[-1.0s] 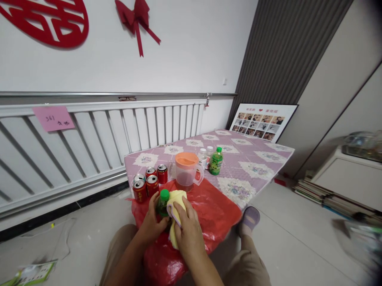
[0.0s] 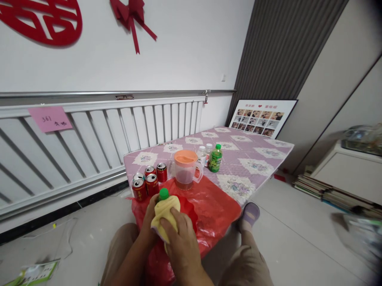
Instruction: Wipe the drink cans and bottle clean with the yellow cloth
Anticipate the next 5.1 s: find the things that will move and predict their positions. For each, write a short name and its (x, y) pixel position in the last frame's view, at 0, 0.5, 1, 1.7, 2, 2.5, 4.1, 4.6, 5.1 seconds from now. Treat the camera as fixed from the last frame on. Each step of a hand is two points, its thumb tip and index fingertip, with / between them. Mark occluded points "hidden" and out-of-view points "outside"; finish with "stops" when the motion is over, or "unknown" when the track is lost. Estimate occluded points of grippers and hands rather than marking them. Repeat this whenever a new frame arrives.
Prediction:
yellow cloth: (166, 217) (176, 223) (177, 218) (175, 219) (174, 222) (176, 230) (175, 218) (154, 220) (168, 223)
right hand: (169, 231)/(160, 219) (180, 211)/(175, 198) (182, 211)/(178, 197) (181, 211)/(178, 196) (179, 213)/(177, 197) (180, 219)/(177, 204) (179, 217)/(175, 200) (155, 234)/(145, 226) (173, 234)/(167, 222)

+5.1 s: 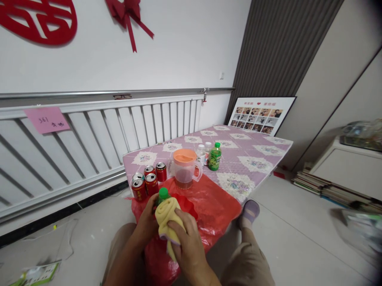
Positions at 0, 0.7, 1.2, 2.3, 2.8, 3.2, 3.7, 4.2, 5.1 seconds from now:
yellow cloth: (168, 222) (179, 217) (176, 220) (176, 213) (175, 206) (185, 212) (205, 197) (205, 202) (218, 202)
green tea bottle: hidden (165, 205) (165, 204) hidden (161, 199) (165, 203) (166, 205) (165, 205) (181, 208)
right hand: (174, 234)/(167, 222) (183, 211)/(183, 198) (179, 213)/(180, 201) (179, 212)/(179, 197) (175, 211)/(179, 194) (188, 212)/(191, 195) (206, 204)/(203, 195) (203, 208)/(202, 198) (180, 236)/(184, 205)

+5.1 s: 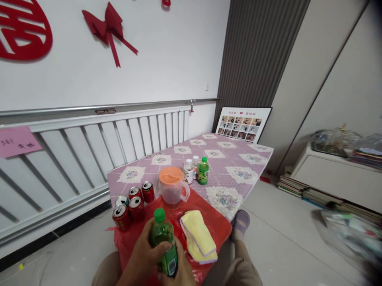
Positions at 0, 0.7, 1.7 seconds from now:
green tea bottle: (164, 242) (177, 240) (169, 239)
left hand: (168, 241)/(161, 219) (173, 241)/(177, 218) (166, 249)/(169, 224)
right hand: (163, 276)/(169, 234) (174, 265)/(179, 230) (172, 273)/(174, 235)

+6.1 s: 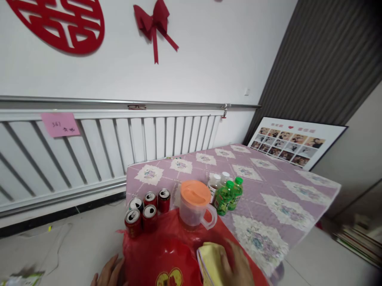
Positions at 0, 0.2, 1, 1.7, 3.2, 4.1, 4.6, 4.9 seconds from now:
red drink can: (150, 217) (150, 217) (150, 217) (150, 218) (172, 275) (168, 272) (169, 272) (170, 270)
right hand: (222, 251)/(221, 240) (214, 259)/(213, 250) (212, 260)/(213, 250) (213, 261)/(214, 249) (210, 282)/(212, 255) (220, 258)/(221, 242) (208, 205)/(205, 210) unknown

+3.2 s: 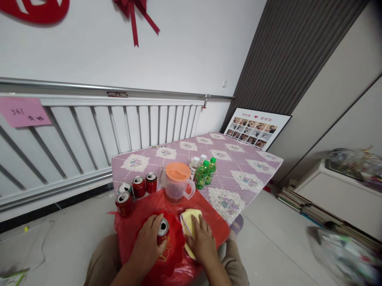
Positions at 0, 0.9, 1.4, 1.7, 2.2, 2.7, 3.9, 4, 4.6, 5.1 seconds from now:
clear pitcher with orange lid: (177, 182) (177, 182) (178, 181) (180, 180) (184, 178) (196, 210) (190, 221) (190, 221) (188, 222) (187, 221)
left hand: (161, 237)/(162, 214) (158, 238)/(155, 214) (159, 239)/(157, 217) (160, 239)/(157, 216) (159, 239)/(157, 216) stops
right hand: (191, 233)/(193, 216) (198, 214)/(199, 204) (189, 178)/(187, 183) unknown

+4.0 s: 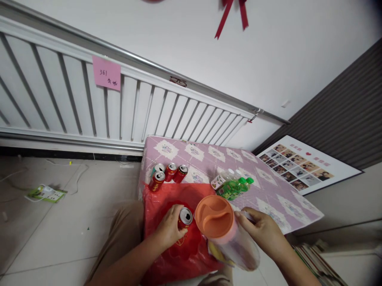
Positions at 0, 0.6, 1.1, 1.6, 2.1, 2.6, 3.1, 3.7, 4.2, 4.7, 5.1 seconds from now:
right hand: (234, 212)/(244, 226) (227, 209)/(241, 224) (223, 210)/(237, 222) (221, 207)/(235, 221) stops

